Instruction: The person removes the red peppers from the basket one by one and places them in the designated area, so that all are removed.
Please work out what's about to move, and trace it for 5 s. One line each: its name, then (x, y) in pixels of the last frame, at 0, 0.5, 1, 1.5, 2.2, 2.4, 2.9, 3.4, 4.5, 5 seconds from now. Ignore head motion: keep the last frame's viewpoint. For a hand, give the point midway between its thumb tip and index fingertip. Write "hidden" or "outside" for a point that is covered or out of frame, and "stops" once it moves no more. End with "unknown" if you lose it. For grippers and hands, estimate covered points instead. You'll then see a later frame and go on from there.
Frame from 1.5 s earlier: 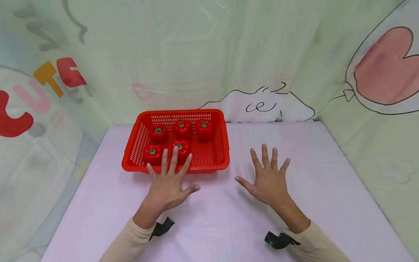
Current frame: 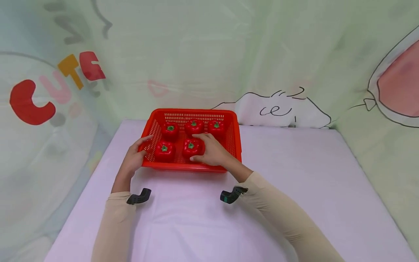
red bell pepper: (192, 149) (192, 148) (193, 146) (201, 138) (245, 116) (255, 116) (253, 126) stops
right hand: (202, 147) (201, 147) (202, 146) (210, 138) (254, 115) (264, 114) (264, 124) (263, 125) (177, 148) (176, 149)

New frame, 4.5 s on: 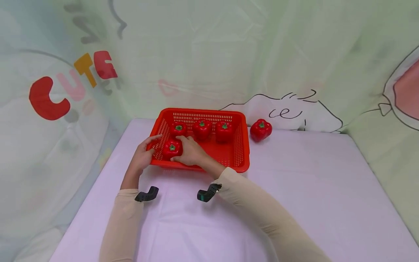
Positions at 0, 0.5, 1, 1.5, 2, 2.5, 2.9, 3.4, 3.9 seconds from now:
red bell pepper: (172, 149) (173, 149) (175, 146) (191, 137) (220, 130) (259, 129) (279, 125) (294, 124) (289, 131)
right hand: (185, 147) (184, 148) (187, 145) (202, 137) (230, 130) (269, 128) (292, 122) (308, 121) (304, 127)

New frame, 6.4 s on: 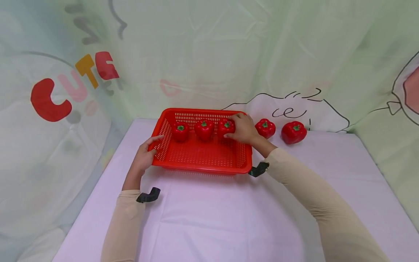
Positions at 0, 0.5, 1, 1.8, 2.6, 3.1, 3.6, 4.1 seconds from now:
red bell pepper: (227, 129) (231, 124) (250, 121) (299, 117) (326, 132) stops
right hand: (237, 127) (241, 124) (260, 121) (310, 113) (340, 129) (340, 132) (318, 103) (223, 115)

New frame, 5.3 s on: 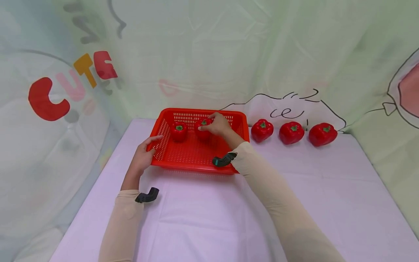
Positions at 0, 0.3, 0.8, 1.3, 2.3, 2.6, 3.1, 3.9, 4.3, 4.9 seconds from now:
red bell pepper: (204, 128) (209, 124) (218, 120) (238, 122) (266, 144) (264, 150) stops
right hand: (216, 123) (220, 120) (228, 116) (250, 117) (280, 139) (277, 144) (277, 144) (226, 127) (191, 123) (189, 128)

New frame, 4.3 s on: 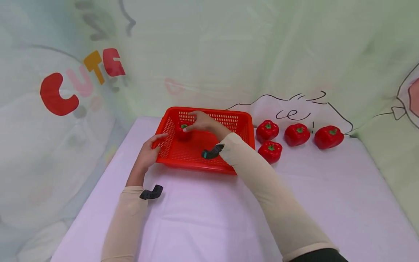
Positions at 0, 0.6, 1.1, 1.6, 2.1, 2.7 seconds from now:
red bell pepper: (183, 130) (183, 130) (189, 123) (220, 120) (264, 131) (309, 145)
right hand: (196, 122) (194, 127) (199, 121) (228, 118) (273, 130) (321, 141)

